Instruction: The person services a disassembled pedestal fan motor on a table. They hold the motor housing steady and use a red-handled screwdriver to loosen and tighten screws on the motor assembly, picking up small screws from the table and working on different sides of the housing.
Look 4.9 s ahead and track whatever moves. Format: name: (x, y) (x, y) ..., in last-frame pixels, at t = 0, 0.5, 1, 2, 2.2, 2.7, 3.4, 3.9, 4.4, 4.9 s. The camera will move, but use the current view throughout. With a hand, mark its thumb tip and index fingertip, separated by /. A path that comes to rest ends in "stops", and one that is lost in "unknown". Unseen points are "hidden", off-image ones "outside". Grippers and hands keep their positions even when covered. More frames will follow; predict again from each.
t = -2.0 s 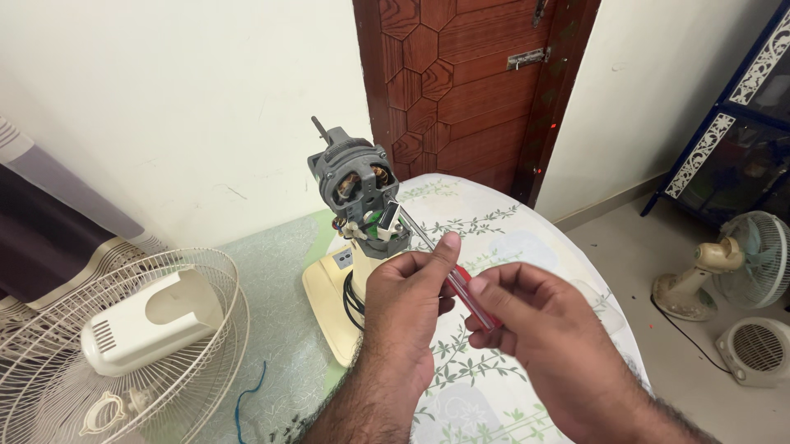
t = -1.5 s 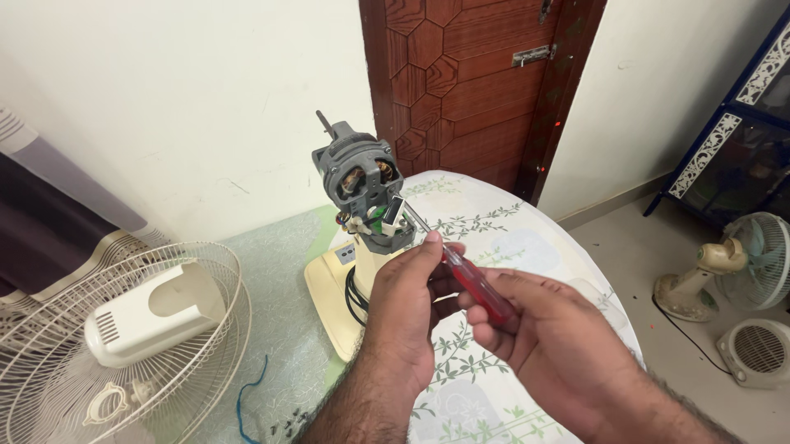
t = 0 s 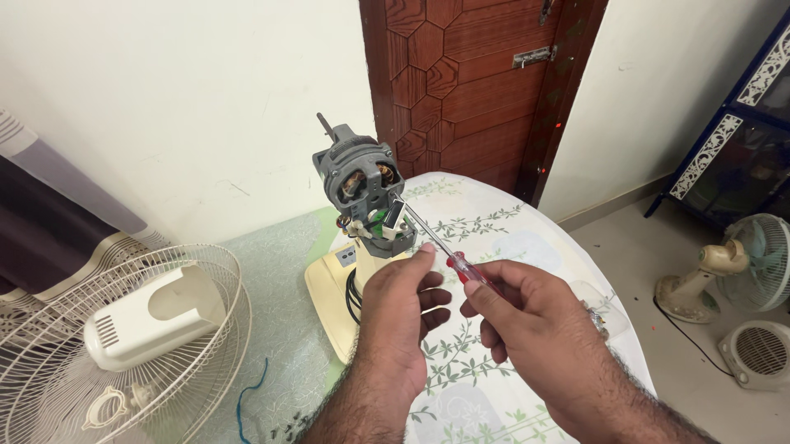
red-handled screwdriver: (454, 259) (456, 265) (461, 258) (455, 263) (450, 266) (457, 272) (441, 385) (378, 407) (380, 424) (387, 408)
left hand: (424, 248)/(434, 267) (420, 247)/(306, 182) (418, 235)/(336, 187) (410, 237)/(338, 193) (414, 238)/(327, 196) (407, 265)/(324, 230) (340, 409)/(334, 410) outside (327, 442)/(326, 436) (310, 442)/(310, 434)
right hand: (469, 284)/(464, 290) (464, 289)/(462, 289) (472, 276)/(467, 283) (485, 271)/(478, 286) (470, 272)/(457, 282) (456, 279)/(454, 280) (424, 387)/(428, 392) (364, 418)/(366, 420) (364, 434)/(366, 438) (371, 420)/(374, 424)

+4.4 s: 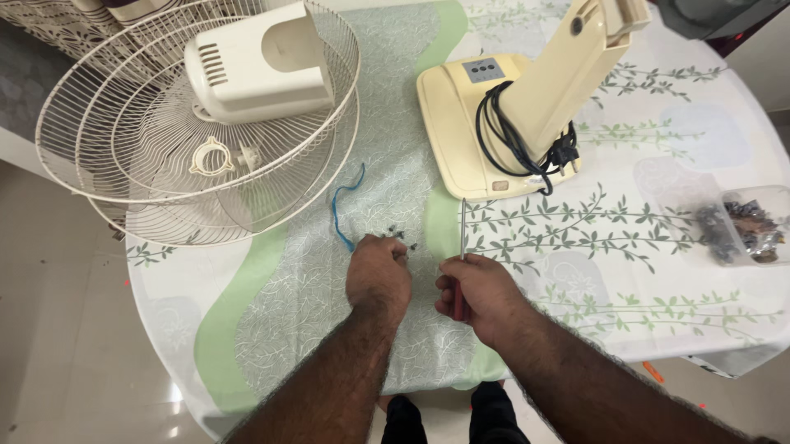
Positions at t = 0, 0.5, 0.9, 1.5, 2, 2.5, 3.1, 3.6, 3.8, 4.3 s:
red-handled screwdriver: (462, 261) (480, 250) (489, 202) (612, 134) (649, 139) (681, 137) (686, 110) (683, 104) (673, 108) (677, 110)
left hand: (404, 260)/(402, 254) (386, 255)/(387, 248) (407, 184)/(403, 184) (535, 13)/outside outside outside outside outside outside outside
right hand: (445, 265)/(443, 269) (461, 255)/(461, 260) (473, 209)/(466, 219) (590, 142)/(563, 157) (628, 144)/(608, 164) (658, 138)/(635, 148) (662, 119)/(630, 118) (685, 123)/(640, 119) (670, 135)/(629, 117) (670, 135)/(628, 117)

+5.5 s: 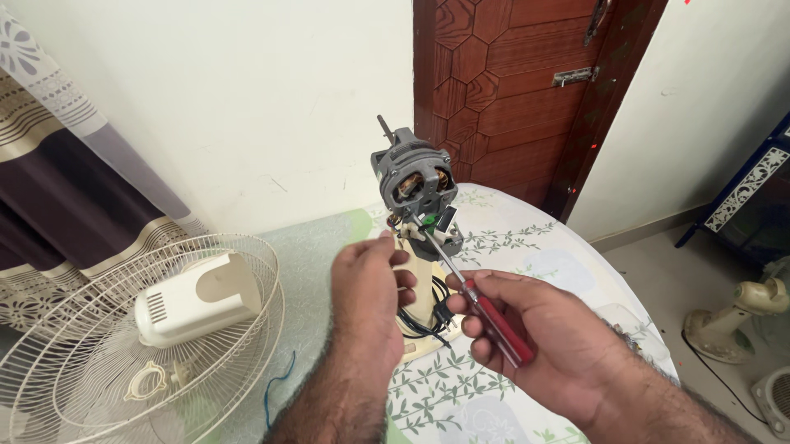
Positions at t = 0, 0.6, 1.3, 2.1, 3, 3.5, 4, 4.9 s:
left hand: (386, 236)/(394, 245) (455, 265)/(478, 273) (470, 265)/(469, 291) (450, 271)/(479, 278) (472, 266)/(452, 301) (435, 272)/(475, 282) (467, 267)/(450, 308) (458, 262)/(462, 293)
right hand: (485, 274)/(462, 291) (483, 269)/(474, 286) (499, 287)/(470, 296) (496, 279)/(472, 296) (473, 301)/(471, 326) (483, 300)/(461, 322) (455, 302)/(464, 335) (495, 297)/(463, 324)

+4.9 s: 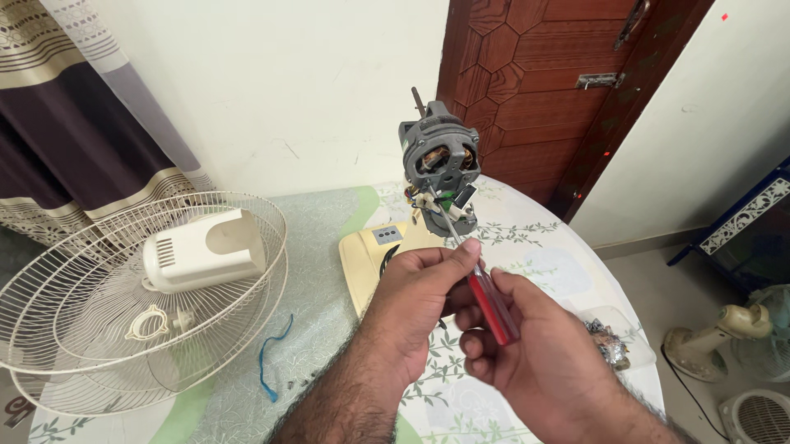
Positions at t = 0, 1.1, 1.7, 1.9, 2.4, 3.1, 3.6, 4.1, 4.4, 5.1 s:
left hand: (473, 241)/(471, 273) (469, 253)/(487, 269) (486, 247)/(459, 278) (489, 244)/(458, 276) (463, 247)/(493, 263) (481, 236)/(465, 273) (471, 248)/(495, 265) (493, 247)/(465, 280) (492, 246)/(452, 276) (462, 252)/(482, 275)
right hand: (503, 281)/(468, 304) (487, 285)/(472, 298) (496, 275)/(487, 287) (475, 293)/(484, 284) (503, 286)/(475, 285) (493, 278)/(469, 295) (493, 289)/(469, 295) (510, 282)/(487, 296) (475, 292)/(465, 287) (479, 288)/(453, 275)

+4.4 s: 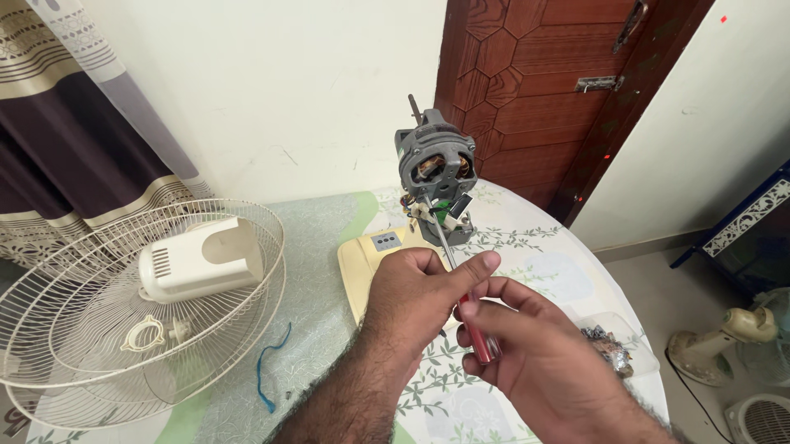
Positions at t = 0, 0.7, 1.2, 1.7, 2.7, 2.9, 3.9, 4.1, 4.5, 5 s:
left hand: (490, 255)/(450, 285) (460, 261)/(481, 284) (482, 256)/(461, 286) (455, 262)/(479, 271) (443, 257)/(473, 264) (457, 258)/(466, 274) (455, 257)/(460, 277) (467, 252)/(440, 285) (445, 253)/(476, 261) (464, 249)/(450, 284)
right hand: (474, 301)/(464, 296) (477, 297)/(451, 284) (468, 299)/(458, 311) (487, 285)/(442, 313) (490, 288)/(465, 294) (491, 289)/(461, 295) (496, 289)/(460, 289) (472, 296)/(467, 300) (497, 286)/(462, 299) (488, 282)/(464, 303)

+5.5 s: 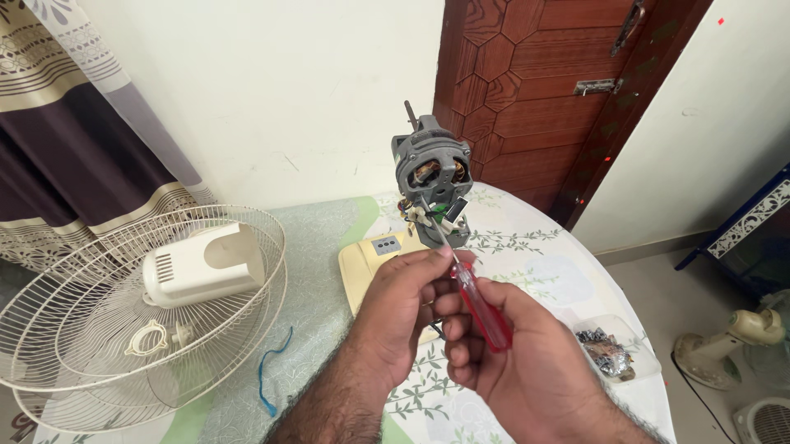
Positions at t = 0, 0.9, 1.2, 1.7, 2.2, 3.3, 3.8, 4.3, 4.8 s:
red-handled screwdriver: (463, 274) (455, 285) (450, 281) (456, 285) (454, 281) (444, 276) (444, 278) (460, 303) (517, 281)
left hand: (443, 247)/(470, 264) (462, 251)/(457, 277) (439, 257)/(470, 273) (462, 260)/(464, 289) (389, 214)/(391, 232) (429, 127)/(440, 129) (426, 130)/(441, 130) (421, 130)/(434, 128) (415, 129)/(431, 128)
right hand: (485, 277)/(449, 306) (477, 291)/(454, 310) (475, 292)/(449, 295) (475, 285)/(449, 313) (452, 277)/(432, 303) (443, 273)/(436, 293) (445, 262)/(434, 288) (460, 292)/(440, 318) (513, 275)/(494, 301)

